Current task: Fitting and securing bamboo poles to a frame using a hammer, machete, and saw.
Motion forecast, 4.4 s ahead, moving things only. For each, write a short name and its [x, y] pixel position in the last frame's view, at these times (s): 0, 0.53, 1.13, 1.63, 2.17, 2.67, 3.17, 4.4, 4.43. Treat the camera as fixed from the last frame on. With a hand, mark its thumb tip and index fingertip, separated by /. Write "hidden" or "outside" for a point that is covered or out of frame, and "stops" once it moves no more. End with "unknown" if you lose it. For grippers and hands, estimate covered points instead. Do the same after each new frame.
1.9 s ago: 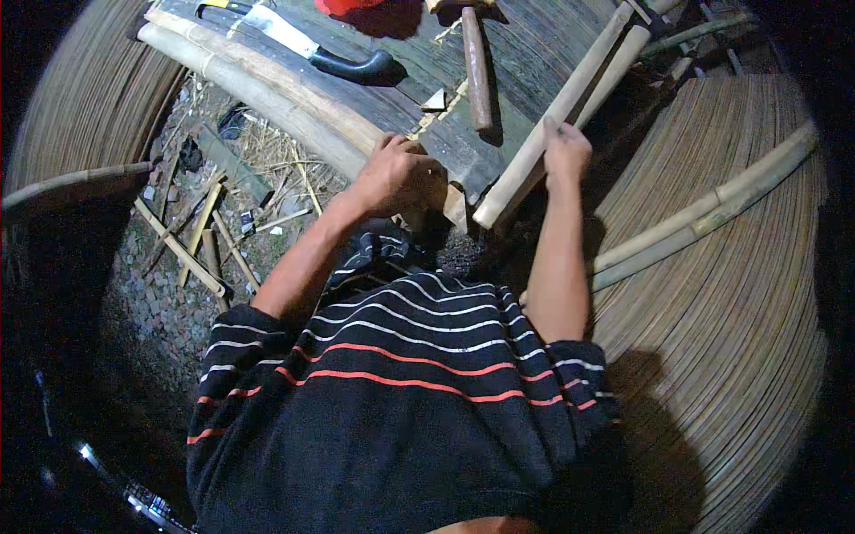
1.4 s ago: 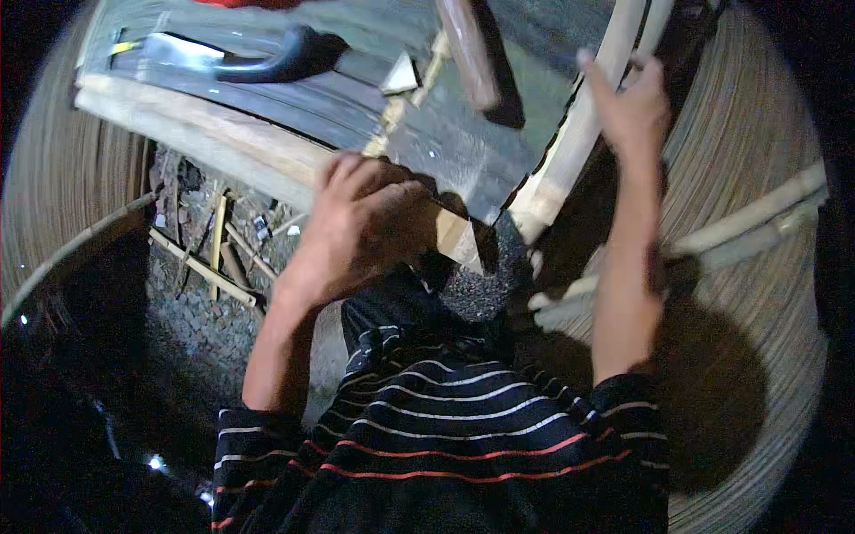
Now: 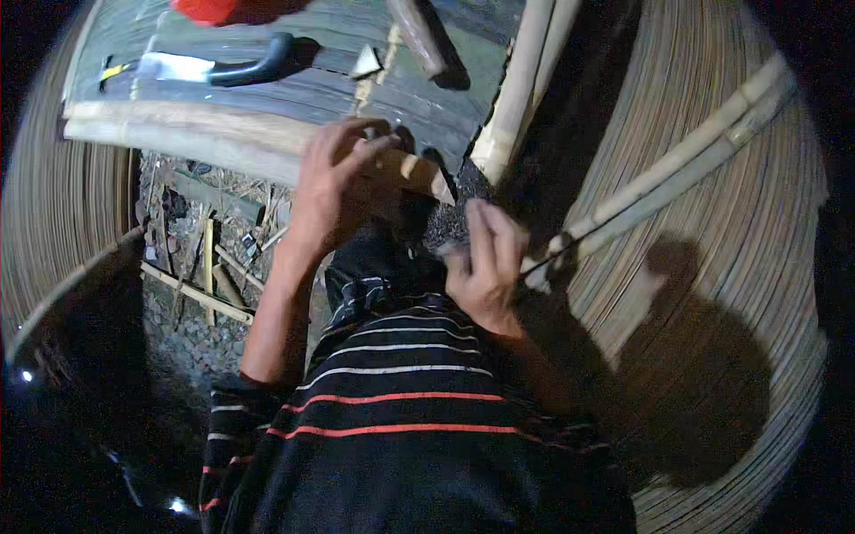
narrow gray-brown bamboo strip: [530, 47] [532, 15] [514, 5] [503, 18] [498, 35] [499, 34] [498, 29] [517, 6] [511, 4]
pale bamboo strip with mitered end: [234, 127] [208, 117] [207, 115] [211, 120] [209, 121] [202, 124] [205, 125] [213, 119] [208, 125]
left hand: [379, 180]/[388, 134] [384, 151]/[399, 127] [384, 134]/[400, 111] [381, 143]/[397, 119] [383, 168]/[406, 136] [383, 168]/[403, 134] [385, 164]/[405, 135] [412, 134]/[379, 85] [416, 135]/[380, 85]
right hand: [454, 228]/[474, 192] [493, 89]/[541, 72] [492, 85]/[500, 86] [476, 136]/[501, 123] [471, 129]/[491, 124] [468, 127]/[493, 118] [468, 124]/[491, 116] [447, 184]/[472, 159] [445, 181]/[470, 158]

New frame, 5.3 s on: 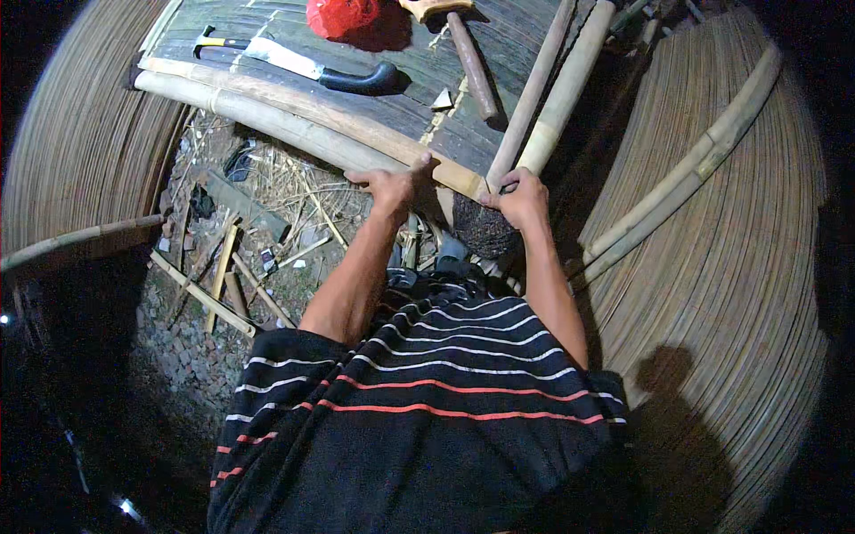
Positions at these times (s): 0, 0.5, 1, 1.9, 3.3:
narrow gray-brown bamboo strip: [533, 91] [532, 85] [527, 85] [512, 72] [536, 85]
pale bamboo strip with mitered end: [306, 107] [299, 110] [294, 109] [272, 117] [317, 115]
left hand: [420, 151]/[367, 168] [419, 158]/[377, 173] [422, 167]/[350, 174] [409, 158]/[357, 171] [404, 176]/[342, 186]
right hand: [477, 198]/[502, 182] [481, 201]/[504, 184] [477, 190]/[499, 183] [481, 143]/[513, 145] [564, 4]/[583, 3]

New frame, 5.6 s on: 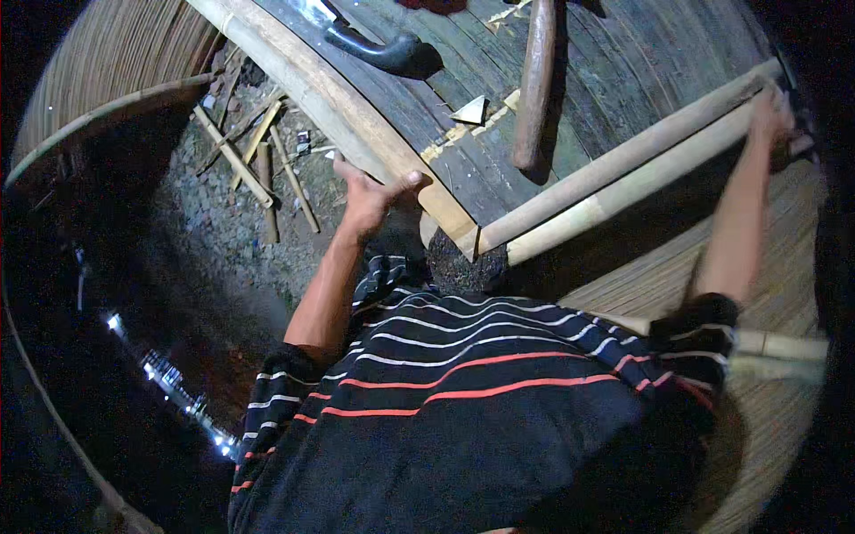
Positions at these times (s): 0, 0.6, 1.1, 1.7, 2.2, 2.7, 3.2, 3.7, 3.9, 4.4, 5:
narrow gray-brown bamboo strip: [632, 154] [587, 202] [587, 202] [587, 202] [587, 202] [587, 202] [587, 202] [610, 190] [619, 183] [616, 189] [611, 187]
left hand: [412, 174]/[364, 152] [415, 164]/[394, 150] [441, 156]/[353, 118] [482, 147]/[479, 110] [476, 150]/[477, 118] [471, 148]/[476, 121] [477, 146]/[476, 132] [478, 154]/[483, 124] [475, 146]/[482, 123] [469, 143]/[475, 128] [465, 137]/[472, 115]

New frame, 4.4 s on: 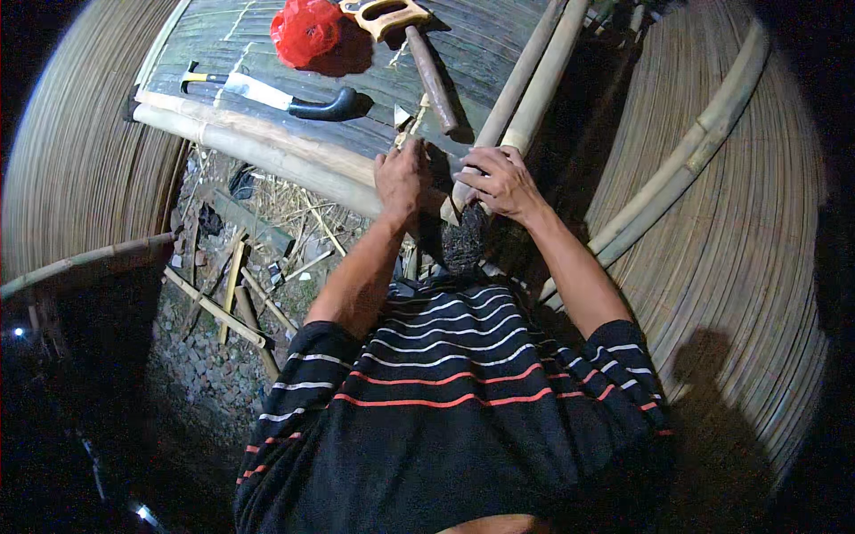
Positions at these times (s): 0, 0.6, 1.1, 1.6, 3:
narrow gray-brown bamboo strip: [512, 96] [508, 97] [502, 111] [502, 116] [515, 94]
right hand: [477, 192]/[460, 174] [475, 192]/[461, 174] [474, 189]/[501, 156] [471, 196]/[495, 147] [463, 193]/[518, 183]

